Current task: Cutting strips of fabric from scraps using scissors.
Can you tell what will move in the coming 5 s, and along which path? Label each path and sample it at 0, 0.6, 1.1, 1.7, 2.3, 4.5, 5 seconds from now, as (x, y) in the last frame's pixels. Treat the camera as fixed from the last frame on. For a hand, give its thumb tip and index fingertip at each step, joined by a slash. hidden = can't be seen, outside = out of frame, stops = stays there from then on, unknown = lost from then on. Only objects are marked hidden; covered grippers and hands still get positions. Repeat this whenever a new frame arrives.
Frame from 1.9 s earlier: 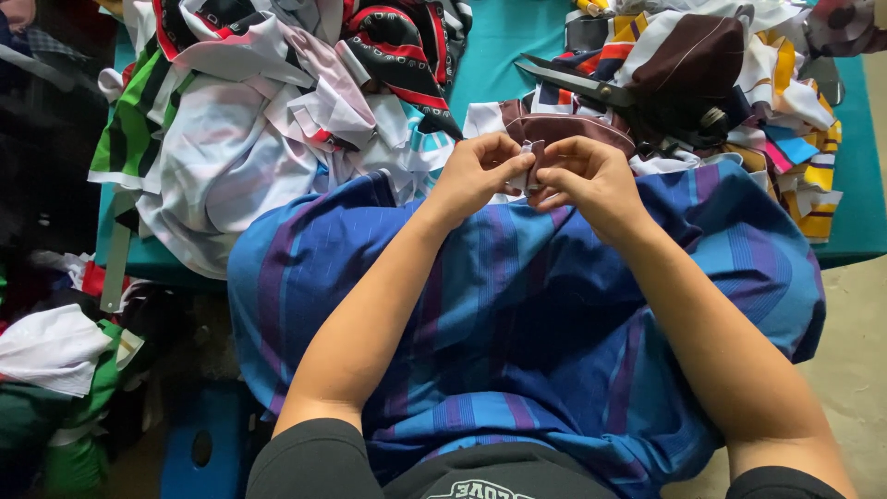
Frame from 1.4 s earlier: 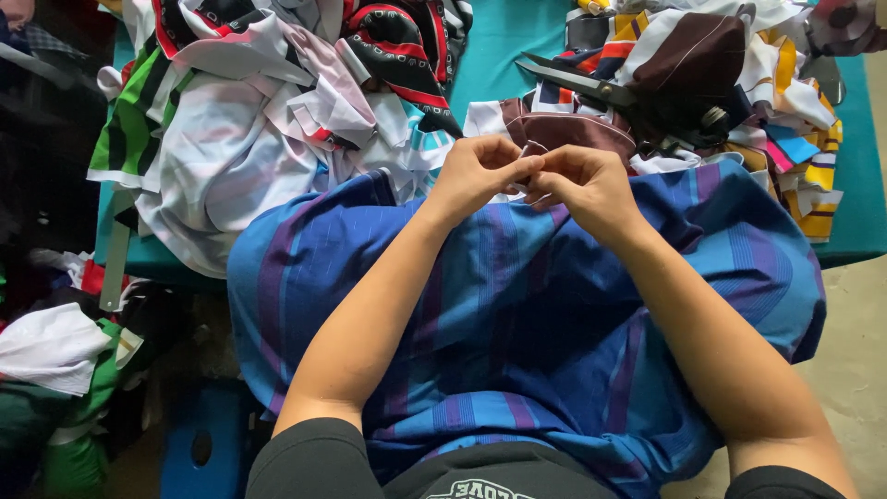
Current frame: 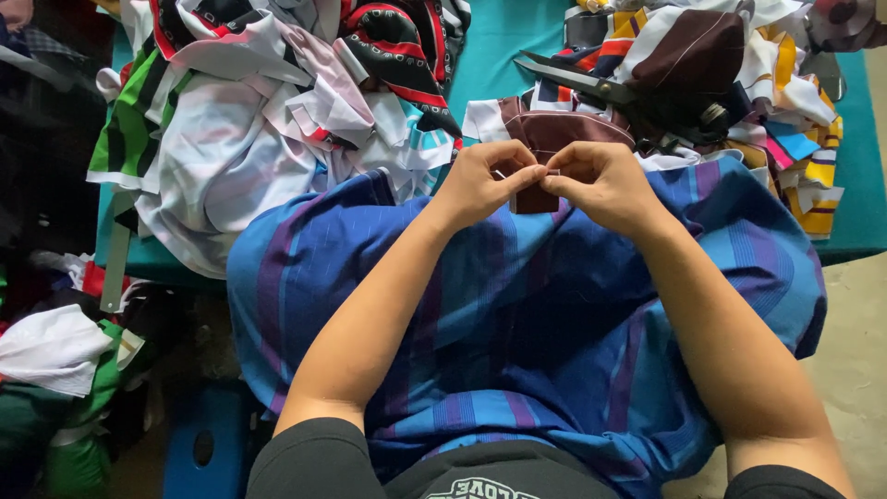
small folded maroon fabric strip: (536, 193) (533, 169) (540, 164) (550, 149) (545, 153) hidden hidden
left hand: (545, 169)/(540, 169) (537, 181)/(535, 171) (534, 162)/(532, 138) (547, 163)/(541, 147) (545, 177)/(544, 139) (553, 146)/(557, 133) (549, 156)/(547, 158)
right hand: (540, 182)/(538, 169) (546, 163)/(541, 155) (549, 176)/(546, 161) (538, 173)/(547, 158) (543, 170)/(545, 151) unknown

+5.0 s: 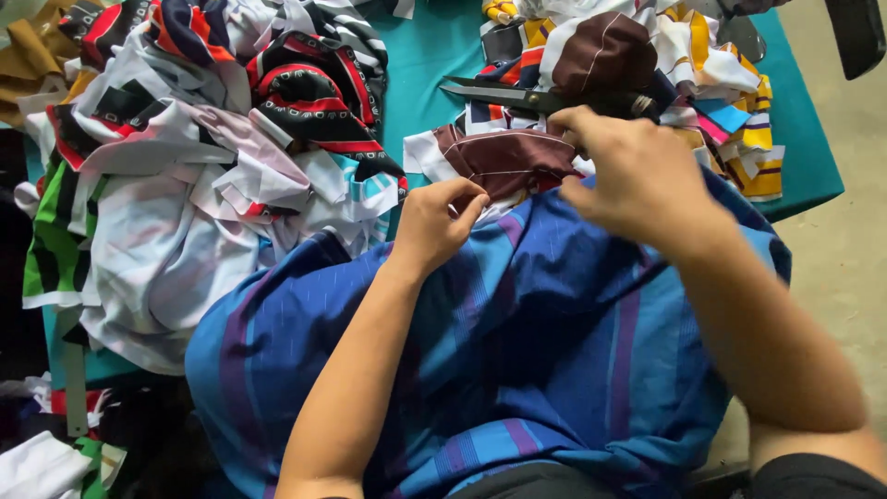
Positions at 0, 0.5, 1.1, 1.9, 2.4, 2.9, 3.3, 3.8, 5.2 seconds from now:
large maroon fabric scrap with white lines: (513, 158) (513, 158) (500, 164) (477, 170) (498, 210) (496, 212) (502, 209) (505, 211) (460, 157)
large black-handled scissors: (543, 100) (543, 100) (543, 100) (543, 100) (543, 100) (518, 127) (520, 129) (516, 136) (614, 99)
left hand: (486, 198)/(485, 199) (515, 216)/(500, 151) (488, 231)/(481, 213) (486, 212)/(479, 209) (456, 171)/(449, 200) (467, 194)/(458, 200) (487, 235)/(465, 225) (477, 230)/(469, 223) (381, 160)/(385, 181)
right hand: (559, 173)/(559, 117) (515, 181)/(463, 171) (518, 179)/(523, 135) (503, 174)/(488, 165) (504, 162)/(489, 156) (518, 152)/(525, 112) (527, 155)/(543, 140) (522, 151)/(541, 137) (603, 92)/(609, 96)

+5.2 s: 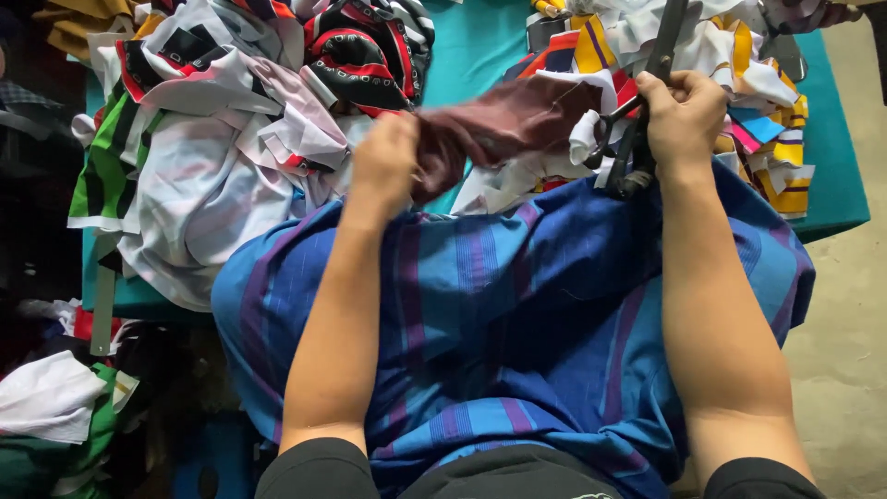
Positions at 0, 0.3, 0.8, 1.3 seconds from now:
large maroon fabric scrap with white lines: (488, 128) (418, 120) (448, 137) (465, 164)
large black-handled scissors: (653, 83) (618, 89) (583, 104) (573, 113)
left hand: (409, 121)/(410, 144) (353, 93)/(347, 62) (410, 122)/(425, 89) (470, 160)/(484, 137)
right hand: (642, 75)/(648, 81) (600, 90)/(618, 90) (571, 124)/(582, 117) (484, 194)/(492, 176)

